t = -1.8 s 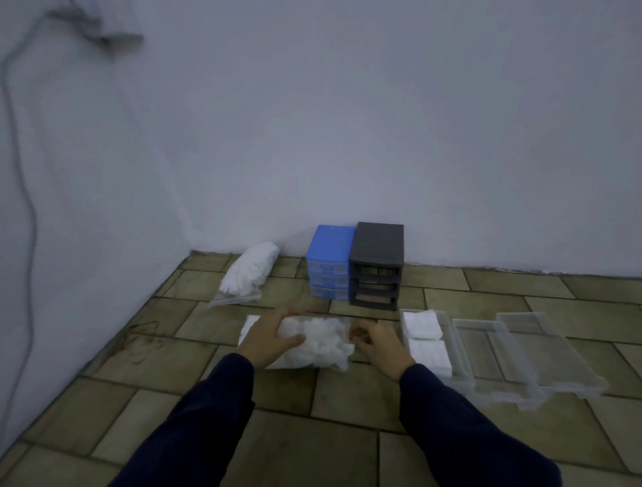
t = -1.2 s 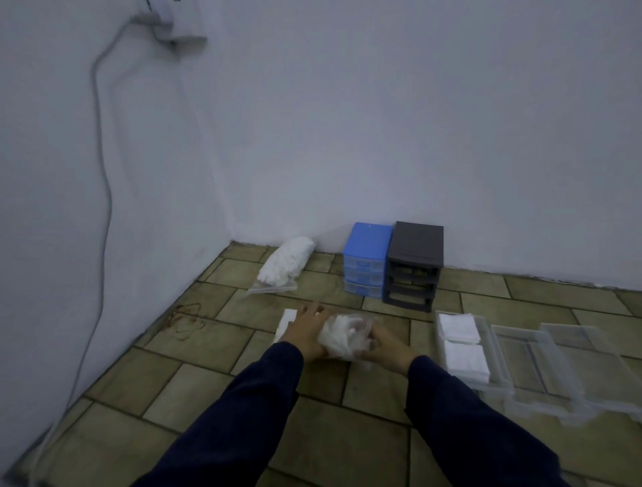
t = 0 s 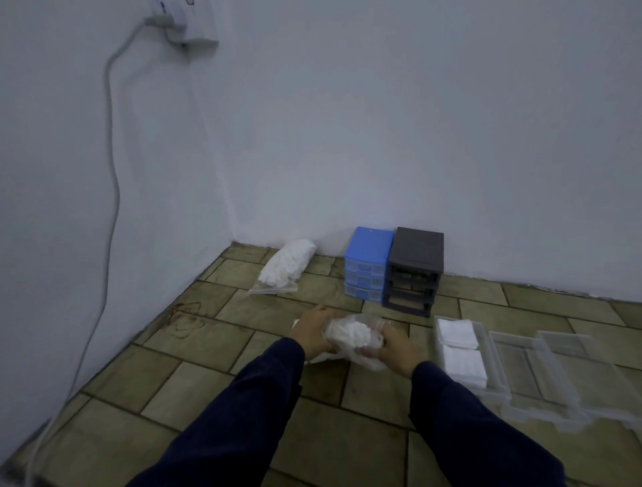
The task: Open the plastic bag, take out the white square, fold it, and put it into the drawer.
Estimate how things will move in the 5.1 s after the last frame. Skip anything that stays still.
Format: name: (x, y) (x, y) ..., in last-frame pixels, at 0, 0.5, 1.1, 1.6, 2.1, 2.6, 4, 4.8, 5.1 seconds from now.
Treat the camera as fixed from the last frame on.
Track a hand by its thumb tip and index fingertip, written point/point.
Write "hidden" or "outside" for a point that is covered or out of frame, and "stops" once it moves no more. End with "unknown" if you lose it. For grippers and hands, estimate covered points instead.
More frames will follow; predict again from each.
clear plastic bag of white squares: (339, 338) (339, 337) (342, 334) (344, 333) (337, 344) (319, 341) (349, 345) stops
bunch of white cotton squares: hidden (383, 328) (396, 326) (409, 321) (403, 323) (417, 327) (405, 277) (407, 277) (403, 274)
left hand: (344, 347)/(345, 315) (340, 348)/(345, 312) (340, 348)/(344, 313) (337, 348)/(338, 313) (382, 332)/(364, 313) (381, 341)/(376, 316) (380, 271)/(384, 265) (369, 264)/(384, 268) (371, 265)/(388, 270)
right hand: (355, 345)/(360, 322) (372, 334)/(372, 326) (386, 327)/(387, 317) (398, 323)/(398, 311) (392, 326)/(391, 315) (407, 331)/(401, 318) (398, 292)/(397, 288) (395, 283)/(392, 282) (385, 282)/(386, 280)

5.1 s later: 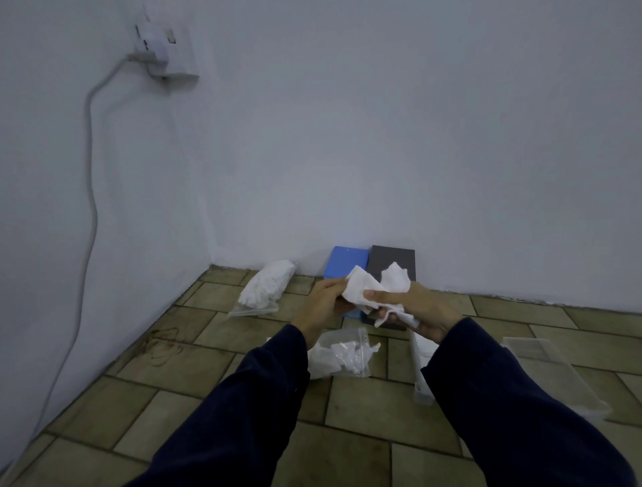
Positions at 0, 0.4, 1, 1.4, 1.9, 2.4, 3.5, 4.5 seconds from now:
bunch of white cotton squares: (378, 288) (377, 289) (383, 292) (370, 289) (376, 294) (372, 298) (366, 301) (359, 298)
left hand: (349, 281)/(365, 285) (356, 276)/(368, 286) (333, 272)/(343, 278) (341, 275)/(353, 283) (358, 282)/(370, 291) (355, 294)/(366, 295) (361, 299)/(359, 288) (345, 295)/(338, 274)
right hand: (362, 296)/(363, 295) (362, 298)/(363, 296) (378, 296)/(376, 295) (364, 301)/(373, 296) (364, 298)/(378, 292) (369, 296)/(378, 289) (373, 298)/(379, 290) (381, 294)/(380, 298)

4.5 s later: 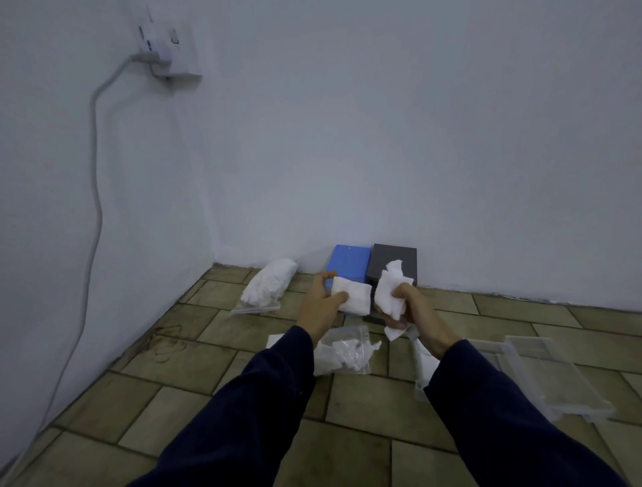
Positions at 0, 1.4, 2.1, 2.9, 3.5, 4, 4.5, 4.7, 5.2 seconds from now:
left hand: (346, 292)/(338, 272) (340, 276)/(343, 288) (349, 277)/(352, 282) (347, 283)/(349, 279) (347, 287)/(359, 293) (367, 291)/(369, 281) (352, 286)/(353, 286) (349, 282)/(352, 282) (329, 270)/(356, 285)
right hand: (381, 291)/(380, 295) (361, 291)/(376, 299) (363, 291)/(378, 295) (366, 290)/(374, 293) (365, 288)/(377, 290) (349, 322)/(346, 299) (366, 291)/(366, 306) (375, 287)/(382, 304) (375, 285)/(375, 283)

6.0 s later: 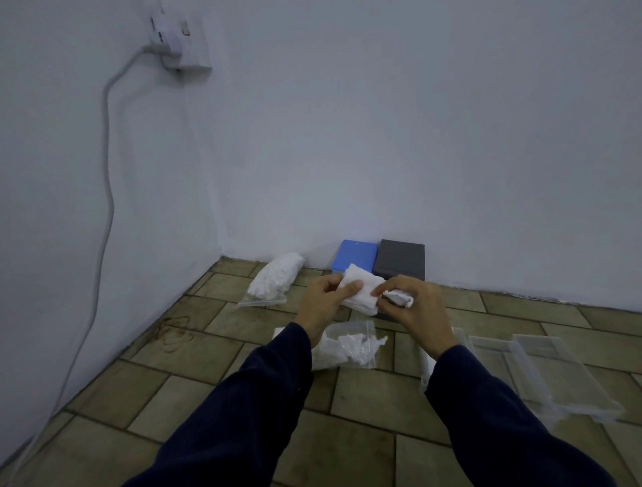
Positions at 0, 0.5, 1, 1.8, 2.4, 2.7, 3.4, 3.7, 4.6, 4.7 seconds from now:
bunch of white cotton squares: (362, 289) (356, 286) (353, 293) (366, 293) (370, 297) (366, 296) (358, 302) (360, 305) (364, 317) (363, 321)
left hand: (360, 284)/(363, 283) (348, 275)/(352, 276) (339, 287)/(341, 284) (362, 292)/(355, 265) (357, 298)/(363, 271) (358, 286)/(358, 268) (345, 296)/(341, 284) (346, 300)/(342, 287) (344, 312)/(352, 305) (344, 316)/(354, 308)
right hand: (374, 298)/(373, 293) (387, 290)/(389, 282) (387, 278)/(379, 281) (369, 289)/(371, 291) (365, 290)/(370, 289) (363, 289)/(371, 287) (379, 301)/(387, 254) (380, 294)/(385, 267) (360, 317)/(371, 309) (357, 320)/(369, 311)

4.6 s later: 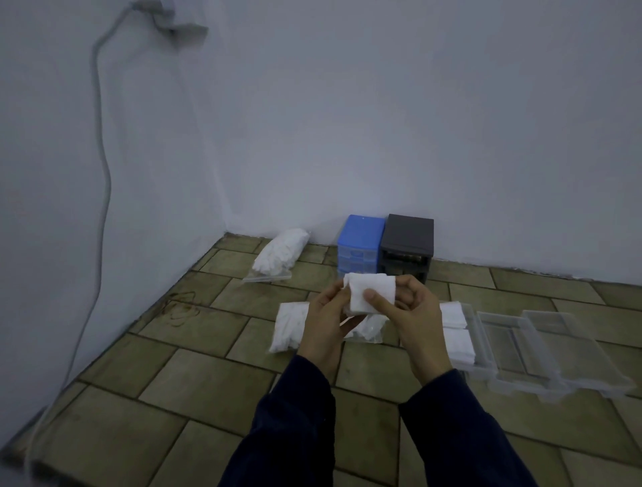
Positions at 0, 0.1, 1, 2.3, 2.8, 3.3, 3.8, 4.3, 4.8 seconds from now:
bunch of white cotton squares: (370, 292) (369, 296) (358, 306) (341, 291) (341, 296) (336, 295) (349, 289) (360, 298) (362, 295)
few white cotton squares: hidden hidden hidden hidden hidden (397, 306) (388, 284) (376, 288) (376, 293)
left hand: (350, 288)/(358, 280) (349, 291)/(360, 283) (353, 297)/(353, 287) (337, 300)/(346, 283) (339, 305)/(347, 288) (333, 305)/(341, 288) (346, 294)/(355, 281) (346, 289)/(357, 281) (351, 288)/(353, 279)
right hand: (367, 292)/(378, 284) (364, 295)/(376, 286) (373, 305)/(393, 307) (388, 319)/(380, 311) (372, 324)/(374, 321) (403, 306)/(399, 297) (388, 293)/(401, 284) (372, 300)/(385, 285) (370, 299)/(379, 287)

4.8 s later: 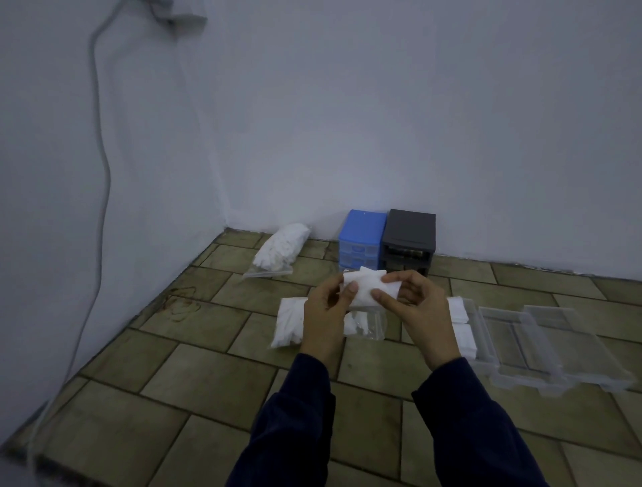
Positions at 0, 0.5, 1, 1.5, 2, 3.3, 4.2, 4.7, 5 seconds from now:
bunch of white cotton squares: (365, 290) (352, 278) (368, 289) (378, 288) (385, 283) (550, 338) (552, 347) (538, 351) (540, 352)
few white cotton squares: (379, 288) (398, 274) hidden hidden hidden hidden hidden hidden hidden
left hand: (353, 283)/(355, 274) (337, 277)/(338, 263) (351, 289)/(351, 270) (360, 297)/(370, 271) (368, 294)/(368, 273) (472, 323)/(492, 315) (509, 368)/(511, 356) (512, 369)/(514, 347) (492, 351)/(506, 337)
right hand: (372, 294)/(382, 281) (407, 276)/(410, 264) (379, 288)/(402, 254) (375, 297)/(381, 264) (386, 298)/(384, 277) (535, 344)/(540, 346) (534, 363)/(531, 345) (504, 361)/(510, 334) (511, 348)/(512, 316)

